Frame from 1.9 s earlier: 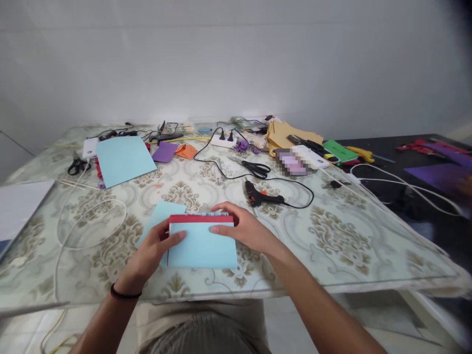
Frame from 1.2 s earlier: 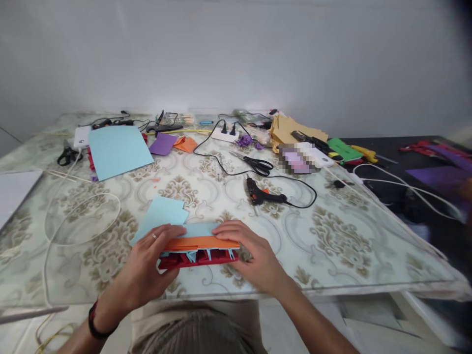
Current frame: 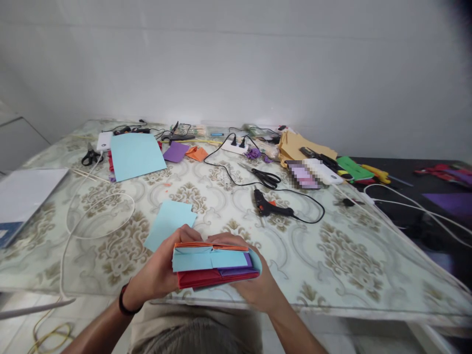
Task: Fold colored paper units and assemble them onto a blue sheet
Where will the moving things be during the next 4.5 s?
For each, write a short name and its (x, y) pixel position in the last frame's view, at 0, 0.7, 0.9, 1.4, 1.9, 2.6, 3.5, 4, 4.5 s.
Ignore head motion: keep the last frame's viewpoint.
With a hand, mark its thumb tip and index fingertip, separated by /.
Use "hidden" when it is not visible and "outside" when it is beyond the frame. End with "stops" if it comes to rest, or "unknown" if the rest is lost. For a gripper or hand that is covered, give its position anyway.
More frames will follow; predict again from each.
red and purple folded paper panel: (216, 277) (210, 276) (211, 274) (218, 260) (217, 247) (222, 255) (206, 253) (196, 252) (203, 252)
orange and blue folded paper panel: (210, 256) (209, 253) (210, 250) (215, 242) (221, 233) (227, 242) (211, 237) (199, 235) (197, 232)
light blue paper sheet: (254, 259) (259, 259) (258, 258) (248, 236) hidden hidden hidden (200, 246) (200, 246)
left hand: (208, 273)/(198, 259) (207, 278)/(208, 246) (209, 278)/(211, 249) (209, 256)/(208, 240) (205, 240)/(207, 232) (205, 248)/(209, 240) (195, 248)/(195, 236) (193, 253)/(192, 234) (195, 237)/(197, 227)
right hand: (216, 273)/(210, 245) (244, 285)/(219, 238) (243, 282)/(224, 238) (236, 253)/(234, 247) (229, 257)/(227, 244) (221, 260)/(224, 229) (223, 257)/(228, 228) (205, 236)/(197, 231) (204, 232)/(198, 229)

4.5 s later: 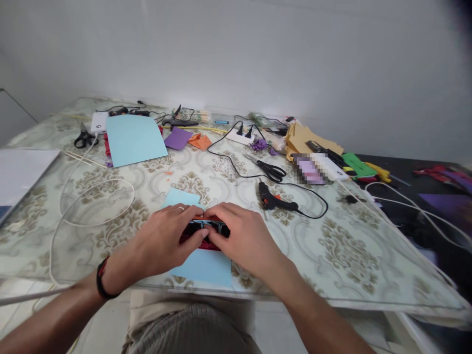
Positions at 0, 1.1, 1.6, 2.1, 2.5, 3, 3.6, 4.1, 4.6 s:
red and purple folded paper panel: (206, 244) (203, 277) (203, 277) (203, 277) (203, 277) (200, 269) stops
orange and blue folded paper panel: (203, 224) (201, 205) (204, 211) stops
left hand: (201, 230)/(203, 219) (188, 196)/(191, 195) (190, 194)/(201, 191) (185, 197)/(198, 199) (190, 214)/(203, 201) (189, 215)/(202, 202) stops
right hand: (209, 224)/(204, 221) (211, 201)/(210, 188) (211, 198)/(212, 193) (211, 200)/(212, 196) (212, 213)/(208, 215) (179, 316)/(172, 276) (179, 311)/(179, 274) (185, 305)/(172, 279) (189, 306)/(174, 281)

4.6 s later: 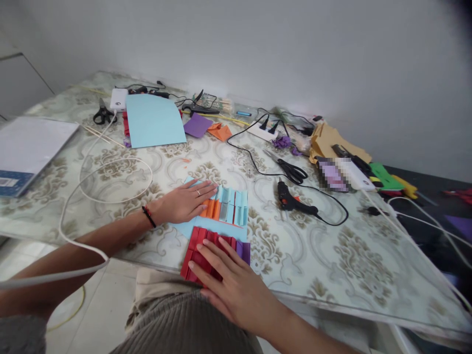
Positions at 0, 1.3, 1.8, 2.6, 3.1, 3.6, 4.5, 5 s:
red and purple folded paper panel: (214, 257) (215, 256) (218, 253) (234, 207) (232, 207) (227, 203) (217, 197) (216, 192)
left hand: (205, 206)/(218, 192) (205, 206)/(217, 193) (206, 206)/(217, 193) (207, 214)/(214, 181) (203, 217)/(214, 181) (206, 219)/(208, 199) (206, 213)/(221, 191) (218, 215)/(213, 199)
right hand: (202, 290)/(189, 265) (194, 291)/(187, 260) (209, 277)/(192, 253) (223, 189)/(218, 190) (218, 192)/(218, 196) (212, 192)/(216, 193) (240, 199)/(237, 195) (239, 201)/(237, 191)

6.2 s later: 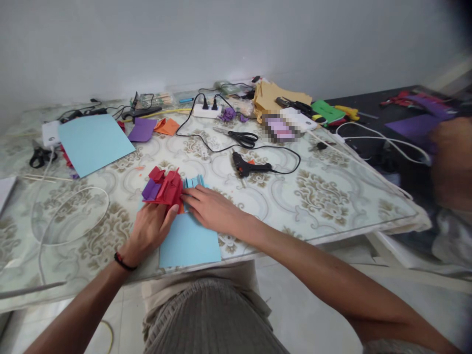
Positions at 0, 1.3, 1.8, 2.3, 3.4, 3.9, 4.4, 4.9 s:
red and purple folded paper panel: (164, 188) (156, 185) (154, 186) (150, 186) (151, 185) stops
left hand: (175, 206)/(172, 210) (160, 199)/(155, 216) stops
right hand: (190, 208)/(179, 202) (180, 202)/(175, 199) (181, 208)/(180, 200) (181, 207)/(179, 200) (176, 209)/(164, 200) (178, 209)/(163, 203) (176, 210)/(171, 202) (182, 206)/(177, 205)

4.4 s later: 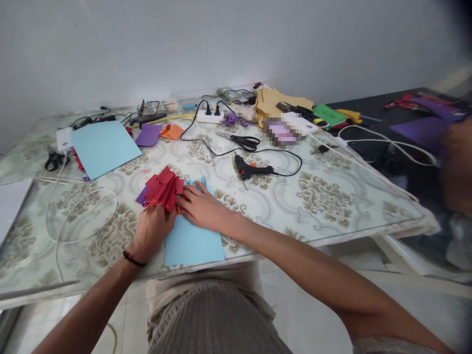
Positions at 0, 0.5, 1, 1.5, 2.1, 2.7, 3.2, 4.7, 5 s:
red and purple folded paper panel: (162, 189) (160, 187) (180, 181) (181, 174) (182, 179) (181, 184) (177, 187) (182, 193) (185, 194)
left hand: (169, 208)/(166, 213) (175, 206)/(168, 210) (175, 204)/(179, 185) (175, 191)/(186, 172) (162, 196)/(177, 178) (172, 202)/(181, 186) (183, 200)/(185, 188) (194, 213)/(198, 187) (191, 210)/(194, 179)
right hand: (181, 210)/(176, 203) (187, 207)/(182, 205) (184, 166)/(184, 188) (189, 176)/(186, 176) (194, 180)/(191, 176) (191, 182)/(189, 183) (189, 183)/(188, 186) (197, 191)/(198, 178) (199, 189)/(200, 184)

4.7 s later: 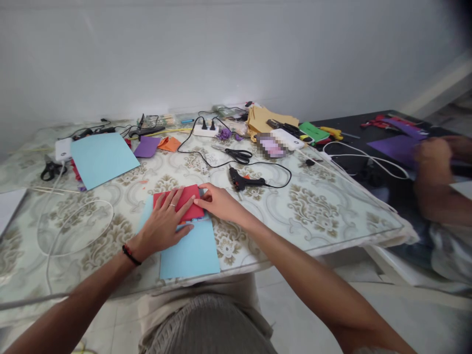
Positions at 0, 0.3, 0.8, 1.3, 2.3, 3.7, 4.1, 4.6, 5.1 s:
red and purple folded paper panel: (179, 204) (182, 205) (188, 204) (186, 203) (186, 263) (187, 299) (186, 288) (188, 249) (184, 253)
left hand: (190, 224)/(194, 198) (187, 221)/(191, 190) (192, 220)/(195, 190) (172, 211)/(155, 163) (165, 273)/(178, 265) (158, 297)/(167, 290) (158, 293)/(172, 282) (160, 273)/(182, 255) (167, 275)/(178, 263)
right hand: (194, 202)/(195, 189) (196, 200)/(197, 195) (195, 204)/(194, 200) (202, 205)/(198, 200) (214, 263)/(203, 240) (197, 267)/(198, 276) (209, 261)/(197, 258) (210, 268)/(198, 252) (193, 260)/(188, 247)

